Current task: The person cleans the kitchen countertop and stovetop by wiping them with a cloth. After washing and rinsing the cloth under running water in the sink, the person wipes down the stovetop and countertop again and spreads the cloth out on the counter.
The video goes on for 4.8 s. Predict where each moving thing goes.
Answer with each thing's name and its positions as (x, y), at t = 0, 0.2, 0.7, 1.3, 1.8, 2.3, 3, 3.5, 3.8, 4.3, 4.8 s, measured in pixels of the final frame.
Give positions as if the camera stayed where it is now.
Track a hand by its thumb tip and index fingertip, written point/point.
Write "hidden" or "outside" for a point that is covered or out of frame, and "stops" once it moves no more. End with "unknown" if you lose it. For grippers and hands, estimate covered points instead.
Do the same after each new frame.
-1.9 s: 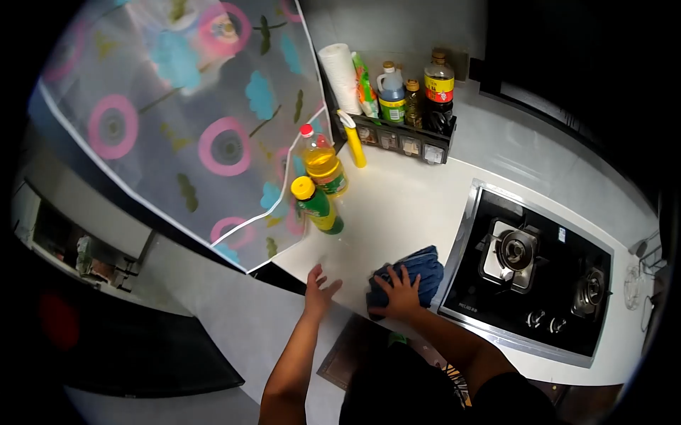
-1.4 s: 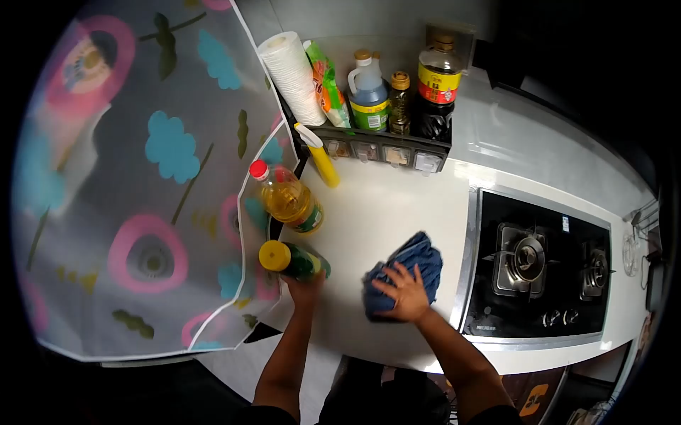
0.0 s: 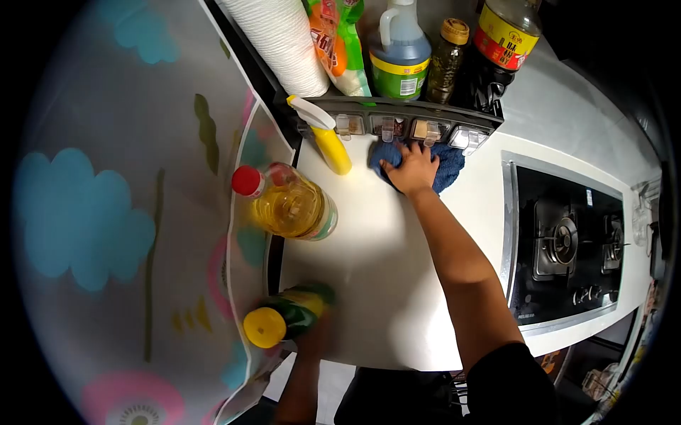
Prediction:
blue cloth: (417, 165) (404, 214) (366, 310) (345, 330) (479, 267) (482, 262) (482, 262) (481, 263) (479, 264) (412, 185) (446, 236)
green bottle with yellow cap: (289, 313) (277, 316) (282, 279) (277, 260) stops
yellow spray bottle: (328, 140) (328, 140) (328, 140) (328, 140) (328, 140) (330, 144) (369, 275) (370, 271) (370, 283) (341, 311) (343, 311)
left hand: (318, 309)/(305, 296) (285, 315)/(289, 301) (317, 286)/(298, 273) (334, 305)/(327, 304) (390, 206)/(348, 187) (338, 127)/(307, 122) (378, 245)/(372, 240) (373, 237)/(367, 232) (373, 258)/(361, 237) (355, 307)/(345, 298) (359, 308)/(344, 292)
right hand: (385, 165)/(397, 146) (377, 254)/(376, 227) (356, 359)/(339, 338) (337, 373)/(321, 356) (450, 300)/(460, 271) (452, 298)/(461, 271) (453, 297)/(461, 271) (452, 297)/(461, 271) (452, 296)/(462, 270) (378, 198)/(387, 175) (423, 264)/(422, 240)

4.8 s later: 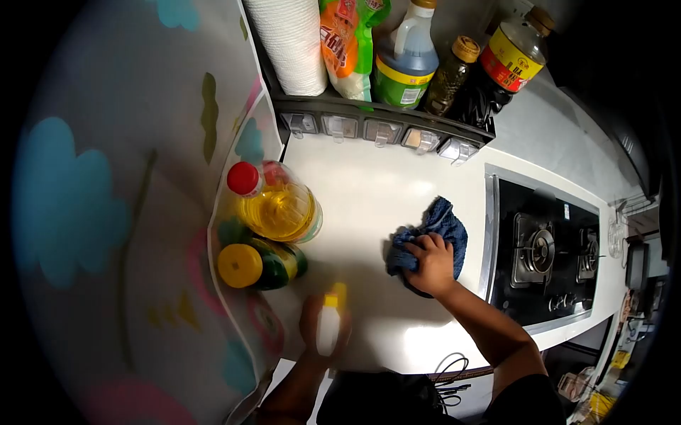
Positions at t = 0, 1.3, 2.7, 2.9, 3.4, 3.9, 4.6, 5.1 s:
blue cloth: (430, 242) (480, 192) (541, 336) (502, 319) (541, 317) (550, 336) (416, 328) (472, 300)
yellow spray bottle: (332, 316) (336, 160) stops
left hand: (346, 312)/(333, 296) (345, 127)/(308, 129) (431, 332)/(420, 318) (442, 336)/(436, 323) (452, 343)/(449, 330) (421, 374)/(421, 362) (400, 362)/(395, 350) (468, 313)/(469, 301)
right hand: (407, 269)/(407, 246) (463, 201)/(475, 179) (531, 343)/(540, 336) (476, 343)/(490, 323) (524, 328)/(538, 313) (540, 349)/(551, 337) (396, 364)/(391, 346) (533, 340)/(537, 334)

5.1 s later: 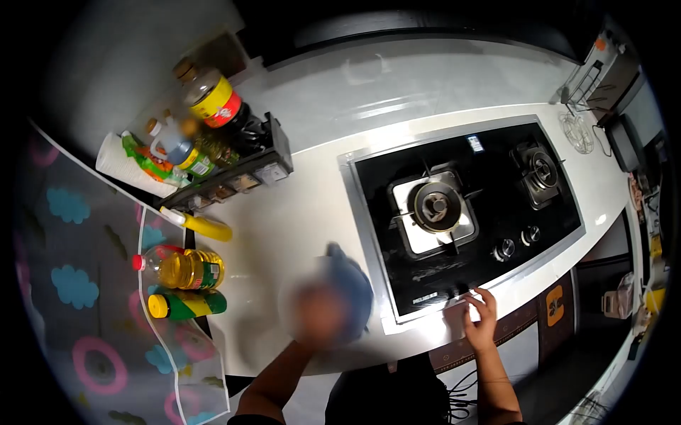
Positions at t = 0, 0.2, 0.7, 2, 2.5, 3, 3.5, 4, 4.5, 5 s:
blue cloth: (343, 292) (324, 214) (346, 146) (487, 124) (492, 144) (512, 191) (452, 140) (497, 187) (399, 148) (370, 168)
left hand: (346, 305)/(338, 294) (325, 222)/(308, 218) (351, 141)/(337, 134) (493, 132)/(489, 119) (496, 169)/(492, 153) (510, 231)/(512, 214) (425, 323)/(424, 313) (434, 302)/(434, 291) (402, 344)/(399, 338) (414, 329)/(409, 322)
right hand: (469, 309)/(468, 301) (503, 308)/(502, 304) (538, 302)/(537, 299) (585, 274)/(585, 270) (595, 241)/(594, 238) (512, 228)/(505, 198) (458, 151)/(442, 141) (513, 211)/(498, 203) (412, 150)/(398, 156) (367, 153)/(357, 158)

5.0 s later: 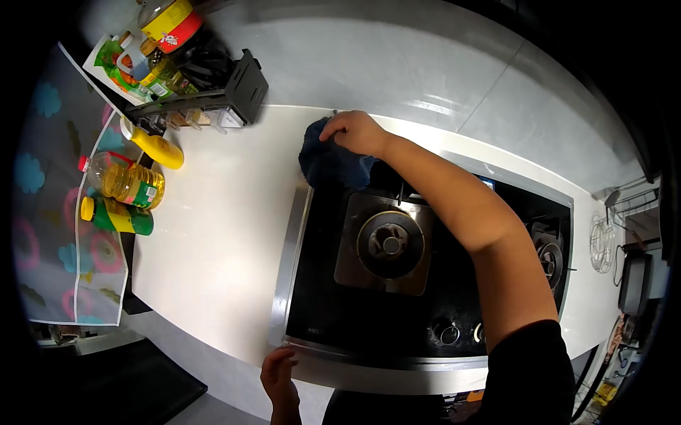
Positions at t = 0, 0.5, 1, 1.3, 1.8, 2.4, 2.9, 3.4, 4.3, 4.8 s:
blue cloth: (334, 157) (331, 163) (410, 151) (472, 194) (477, 271) (533, 330) (527, 331) (516, 304) (307, 189) (321, 184)
left hand: (288, 359)/(286, 350) (290, 355)/(288, 346) (321, 347)/(320, 338) (373, 323)/(360, 307) (378, 325)/(368, 309) (476, 328)/(495, 314) (494, 317)/(503, 286) (502, 377)/(520, 350) (245, 334)/(244, 323) (243, 325)/(245, 318)
right hand: (339, 137)/(325, 139) (341, 192)/(325, 174) (418, 169)/(414, 152) (469, 211)/(474, 193) (471, 291)/(475, 276) (562, 318)/(546, 302) (572, 330)/(557, 315) (524, 314)/(502, 306) (314, 185)/(299, 176) (325, 170)/(311, 168)

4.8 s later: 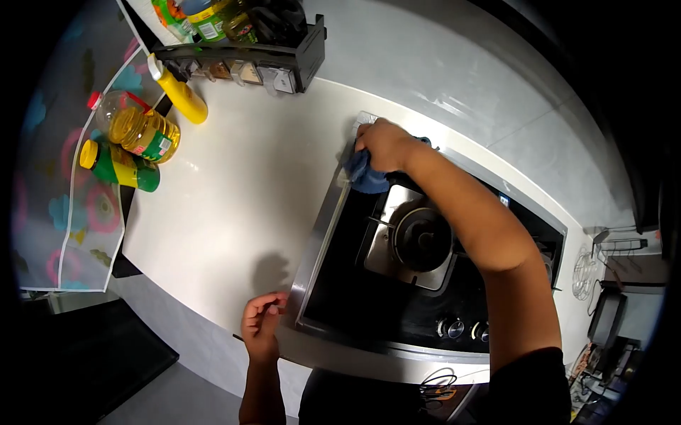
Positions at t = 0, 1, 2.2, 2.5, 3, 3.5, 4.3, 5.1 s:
blue cloth: (368, 170) (349, 319) (458, 298) (401, 328) (405, 332) (403, 315) (467, 243) (490, 260)
black burner grate: (416, 238) (416, 238) (416, 238) (416, 238) (421, 239) (447, 230) (448, 213) (424, 240)
left hand: (272, 306)/(275, 298) (268, 322)/(273, 315) (294, 319)/(299, 312) (342, 320)/(342, 311) (407, 299)/(396, 300) (453, 263)/(437, 269) (438, 238)/(415, 242) (409, 298)/(401, 303)
right hand: (377, 157)/(360, 152) (345, 340)/(335, 326) (460, 311)/(464, 293) (381, 349)/(376, 336) (380, 364)/(380, 349) (385, 320)/(381, 303) (478, 237)/(483, 218) (501, 270)/(508, 251)

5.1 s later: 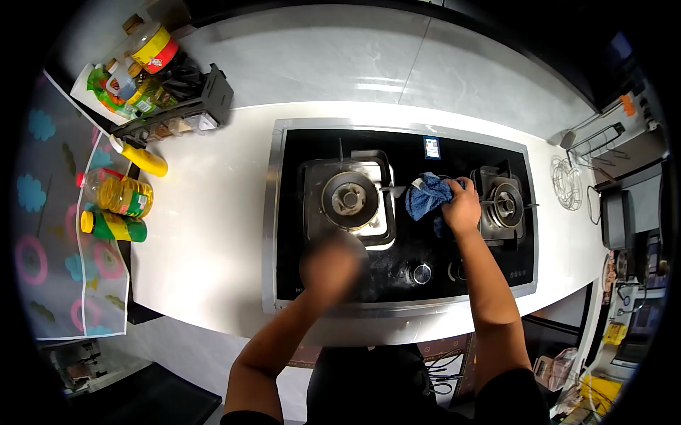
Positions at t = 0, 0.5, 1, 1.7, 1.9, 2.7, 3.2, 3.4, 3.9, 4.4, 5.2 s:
blue cloth: (431, 198) (430, 216) (410, 154) (427, 226) (435, 249) (423, 277) (471, 314) (445, 288) (456, 312) (423, 300) (446, 295)
left hand: (350, 253)/(344, 259) (356, 257)/(351, 259) (353, 256)/(344, 256) (385, 282)/(382, 279) (388, 283)/(385, 281) (369, 282)/(365, 282) (381, 311)/(378, 308) (392, 318)/(388, 315) (399, 318)/(394, 313) (387, 300)/(383, 295) (396, 304)/(393, 301)
right hand: (447, 204)/(446, 183) (450, 230)/(446, 209) (422, 148)/(415, 133) (435, 252)/(442, 232) (437, 275)/(450, 255) (436, 299)/(435, 276) (478, 331)/(487, 307) (455, 307)/(459, 282) (467, 326)/(467, 302) (433, 312)/(426, 279) (458, 310)/(452, 288)

